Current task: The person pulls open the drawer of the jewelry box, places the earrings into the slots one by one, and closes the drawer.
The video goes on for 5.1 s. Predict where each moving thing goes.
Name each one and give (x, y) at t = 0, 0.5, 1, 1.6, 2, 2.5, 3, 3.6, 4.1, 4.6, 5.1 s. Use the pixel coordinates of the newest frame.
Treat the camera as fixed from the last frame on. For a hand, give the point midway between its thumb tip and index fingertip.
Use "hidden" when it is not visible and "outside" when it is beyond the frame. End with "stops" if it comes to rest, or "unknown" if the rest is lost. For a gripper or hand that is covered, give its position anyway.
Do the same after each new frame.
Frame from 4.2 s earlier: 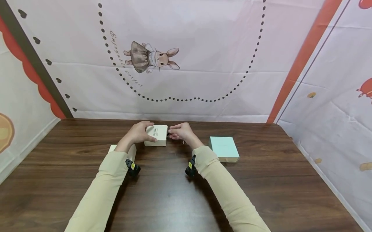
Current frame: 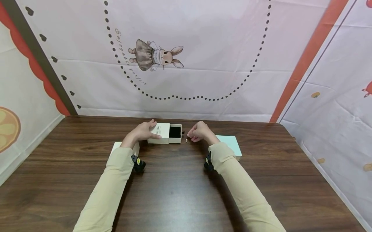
small pearl earring: (189, 139) (185, 133) (183, 132) (178, 132) (175, 134) stops
right hand: (186, 136) (183, 130) (180, 129) (175, 131) (171, 134) (170, 135) (168, 135) (170, 136) stops

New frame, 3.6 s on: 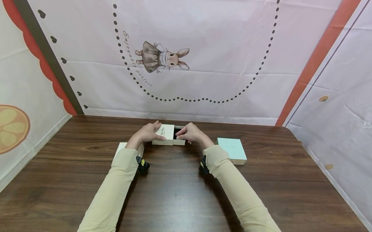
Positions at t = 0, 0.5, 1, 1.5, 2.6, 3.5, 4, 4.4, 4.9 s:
right hand: (174, 138) (175, 138) (176, 137) (176, 138) (183, 134) (189, 139) (188, 142) stops

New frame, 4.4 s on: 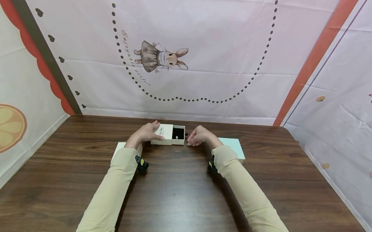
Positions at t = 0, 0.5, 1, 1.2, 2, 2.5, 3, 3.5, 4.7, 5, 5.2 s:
small pearl earring: (189, 142) (189, 141) (188, 133) (188, 131) (185, 128) (180, 126) (178, 129) (176, 129) (174, 133) stops
right hand: (186, 144) (186, 142) (185, 133) (185, 130) (182, 128) (177, 126) (175, 126) (173, 129) (170, 132) stops

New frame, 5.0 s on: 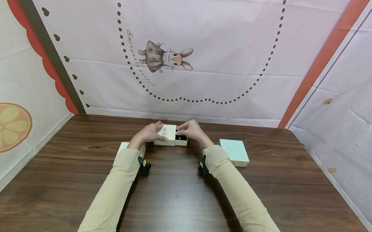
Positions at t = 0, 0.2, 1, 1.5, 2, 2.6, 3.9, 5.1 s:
right hand: (173, 132) (173, 132) (176, 134) (175, 133) (176, 132) (175, 134) (185, 131) (174, 135)

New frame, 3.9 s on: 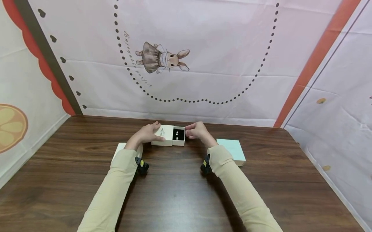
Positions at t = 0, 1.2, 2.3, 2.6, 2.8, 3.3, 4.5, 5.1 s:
right hand: (183, 131) (171, 135) (179, 130) (188, 127) (197, 125) (218, 126) (235, 140) (236, 145)

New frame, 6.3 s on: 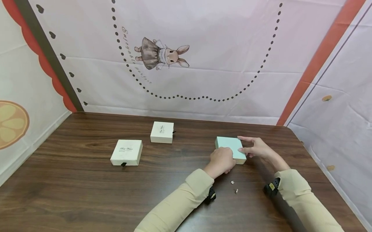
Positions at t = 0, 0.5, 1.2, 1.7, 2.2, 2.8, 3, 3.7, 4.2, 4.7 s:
small gold earring: (232, 182) (232, 182) (232, 182) (232, 182) hidden hidden hidden hidden (237, 176) hidden
left hand: (230, 165) (230, 165) (232, 171) (233, 176) (233, 180) (232, 185) (232, 182) (232, 182) stops

